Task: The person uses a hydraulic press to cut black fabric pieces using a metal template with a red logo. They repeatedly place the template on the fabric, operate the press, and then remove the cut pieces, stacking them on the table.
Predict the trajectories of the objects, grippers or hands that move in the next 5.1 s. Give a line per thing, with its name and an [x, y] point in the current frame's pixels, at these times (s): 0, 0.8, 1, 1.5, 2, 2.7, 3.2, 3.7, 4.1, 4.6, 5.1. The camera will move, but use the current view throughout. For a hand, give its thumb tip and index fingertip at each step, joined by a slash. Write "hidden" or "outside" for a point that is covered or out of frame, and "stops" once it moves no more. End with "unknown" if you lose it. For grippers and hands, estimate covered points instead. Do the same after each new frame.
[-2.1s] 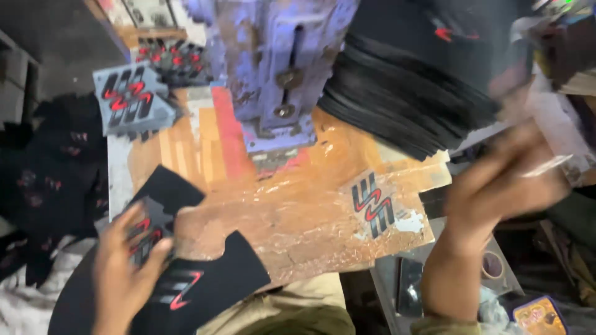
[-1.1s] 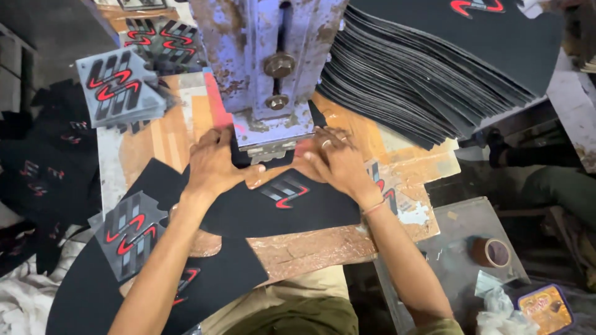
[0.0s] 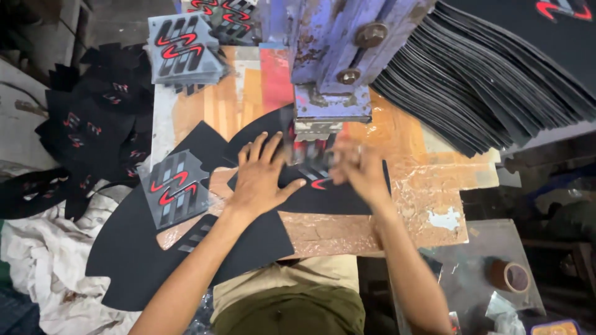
black fabric shoe upper: [144, 256] [144, 256] [144, 256] [144, 256] [191, 276] [193, 272] [190, 269] [170, 241] [174, 258] hidden hidden
black fabric shoe upper: [298, 181] [294, 179] [296, 180] [296, 173] [288, 174] [288, 174] [288, 174] [288, 174] [288, 174] [288, 174] [264, 195]
clear sheet with red logo: [174, 189] [174, 189] [174, 189] [174, 189] [184, 241] [212, 214] [213, 207] [219, 316] [415, 181] [422, 188] [437, 205]
clear sheet with red logo: [309, 149] [318, 142] [316, 142] [320, 140] [313, 139] [313, 139] [313, 139] [313, 139] [313, 139] [313, 139] [275, 148]
left hand: [288, 187]/[290, 149] [301, 180]/[286, 138] [301, 180]/[286, 138] [282, 178]/[270, 136] [147, 232]/[139, 214] [198, 206]/[185, 194] [208, 191]/[200, 179] [210, 294]/[215, 287] [158, 273]/[113, 238] [157, 151]/[139, 132] [255, 140]/[240, 128]
right hand: [338, 163]/[336, 149] [335, 145]/[337, 137] [334, 144]/[336, 137] [341, 149]/[343, 136] [354, 227]/[357, 218] [233, 185]/[217, 166] [241, 177]/[218, 165] [232, 229]/[217, 203] [421, 205]/[419, 208] [416, 200]/[425, 185] [541, 86]/[569, 56]

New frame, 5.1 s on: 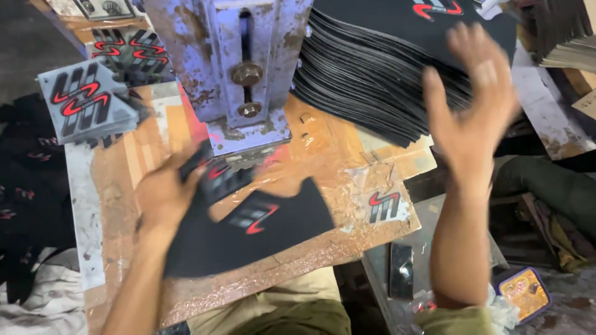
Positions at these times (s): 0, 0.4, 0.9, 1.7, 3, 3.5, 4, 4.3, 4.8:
black fabric shoe upper: [219, 228] [124, 297] [86, 319] stops
black fabric shoe upper: [438, 23] [433, 22] [253, 234] [246, 199] [237, 211] [232, 207] [237, 206] [236, 205] [241, 201]
clear sheet with red logo: [384, 203] [384, 203] [384, 203] [384, 203] [255, 155] [251, 158] [254, 158] [255, 158] [261, 153]
clear sheet with red logo: [223, 175] [98, 253] [85, 246] stops
left hand: [200, 172]/[183, 162] [91, 270]/[51, 265] [226, 209]/[217, 177] [242, 174]/[209, 140] [252, 210]/[234, 179] [251, 208]/[226, 169] [252, 206]/[225, 166] [253, 206]/[226, 166] [247, 206]/[226, 165]
right hand: [440, 81]/[454, 52] [488, 13]/[486, 14] [309, 289]/[298, 280] [291, 161]/[297, 133] [283, 152]/[283, 146] [278, 157]/[280, 150] [277, 158]/[279, 149] [278, 158]/[279, 147] [285, 160]/[285, 150]

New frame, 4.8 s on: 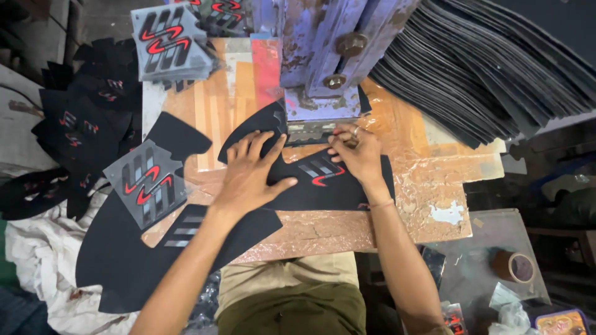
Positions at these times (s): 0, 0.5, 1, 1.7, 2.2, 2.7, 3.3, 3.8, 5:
black fabric shoe upper: [140, 249] [191, 269] [180, 259] [177, 273] [165, 256] [165, 260] [164, 255] [161, 262] hidden
black fabric shoe upper: [293, 175] [268, 176] stops
clear sheet with red logo: [312, 132] [285, 129] stops
clear sheet with red logo: [146, 184] [177, 218] outside [377, 178] [388, 173] [382, 179] [407, 179] [368, 188] [421, 202]
left hand: [291, 182]/[278, 137] [165, 208]/[137, 202] outside [163, 271]/[110, 244] [141, 243]/[117, 224] [142, 245]/[120, 224] [138, 243]/[118, 222] [145, 243]/[125, 226] [226, 158]/[199, 129]
right hand: [333, 143]/[334, 133] [266, 207]/[262, 192] [199, 172]/[181, 158] [400, 187]/[411, 169] [413, 184]/[425, 172] [417, 182]/[422, 174] [441, 175]/[443, 174] [194, 238]/[172, 224] [394, 194]/[404, 202]

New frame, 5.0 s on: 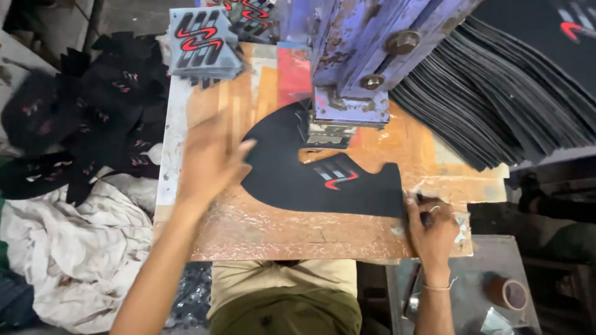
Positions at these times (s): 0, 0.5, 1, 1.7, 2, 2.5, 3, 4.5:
black fabric shoe upper: [303, 172] [251, 205] [177, 242] [190, 230] stops
black fabric shoe upper: [554, 42] hidden hidden [437, 158] [326, 207] [306, 167] [307, 169] [308, 176]
clear sheet with red logo: [319, 130] [257, 150] [179, 183] [191, 182] stops
clear sheet with red logo: [433, 212] [437, 210] [430, 212] [430, 212] [430, 212] [430, 212] [442, 216] [329, 131]
left hand: [249, 147]/[226, 115] [235, 162]/[222, 157] [153, 207]/[135, 187] [261, 145]/[267, 117] [315, 206]/[297, 147] [309, 144]/[278, 100] [312, 144]/[298, 111] [315, 173]/[298, 137]
right hand: [409, 201]/[417, 210] [431, 195]/[442, 201] unknown

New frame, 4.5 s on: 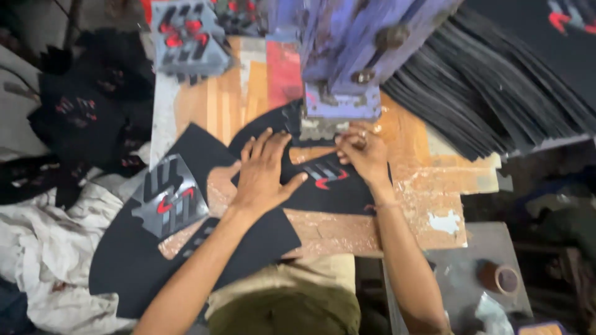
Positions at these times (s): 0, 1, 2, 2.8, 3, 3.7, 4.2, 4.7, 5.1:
black fabric shoe upper: [154, 261] [154, 261] [202, 253] [171, 247] [175, 247] hidden hidden hidden hidden
black fabric shoe upper: [298, 179] [303, 174] [296, 166] [296, 166] [296, 166] [311, 165] [306, 167] [312, 169] [301, 170]
clear sheet with red logo: [170, 198] [170, 198] [208, 205] [232, 236] [207, 331] hidden hidden hidden hidden
clear sheet with red logo: hidden hidden hidden hidden hidden [192, 1] outside [254, 156] [416, 196]
left hand: [305, 175]/[286, 139] [309, 174]/[296, 137] [197, 194]/[182, 165] [191, 165]/[200, 168] [204, 189]/[189, 163] [158, 103]/[119, 79] [163, 12]/[152, 3] [221, 171]/[218, 167] [287, 120]/[271, 102]
right hand: [340, 141]/[343, 134] [342, 142]/[344, 134] [253, 201]/[247, 172] [247, 267]/[243, 265] outside/[230, 323] [375, 201]/[379, 193] [368, 200]/[372, 195] [337, 213]/[344, 186] [432, 202]/[450, 189]

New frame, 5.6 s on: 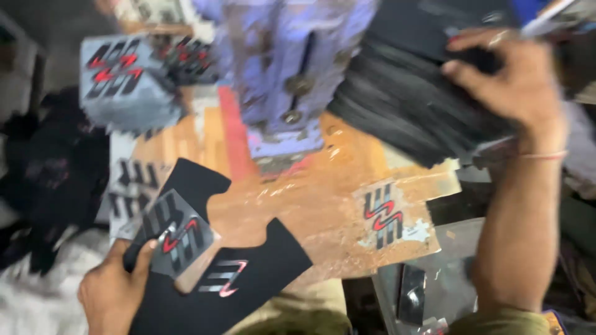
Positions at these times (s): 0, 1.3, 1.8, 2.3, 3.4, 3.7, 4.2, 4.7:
black fabric shoe upper: [191, 284] [126, 309] [126, 309] [126, 309] [126, 309] [126, 309] [138, 322] [129, 310]
black fabric shoe upper: [456, 33] [258, 207] [259, 206] [261, 207] [258, 206] [262, 203] [235, 205] [235, 205]
clear sheet with red logo: [177, 237] [133, 250] [133, 250] [133, 250] [133, 250] [133, 250] [154, 266] [173, 270]
clear sheet with red logo: [384, 215] [384, 215] [394, 217] [260, 212] [280, 163] [285, 159] [249, 161] [249, 161]
left hand: [156, 244]/[137, 252] [256, 179]/[227, 142] [263, 198]/[254, 171] [261, 210]/[257, 176] [270, 204]/[250, 163] [256, 206]/[240, 165] [149, 265]/[119, 248] [159, 238]/[158, 223]
right hand: [454, 65]/[461, 48] [301, 178]/[308, 149] [399, 221]/[424, 204] [299, 218]/[292, 203] [302, 161]/[303, 156] [308, 164]/[310, 156] [210, 242]/[198, 220] [206, 313]/[202, 309]

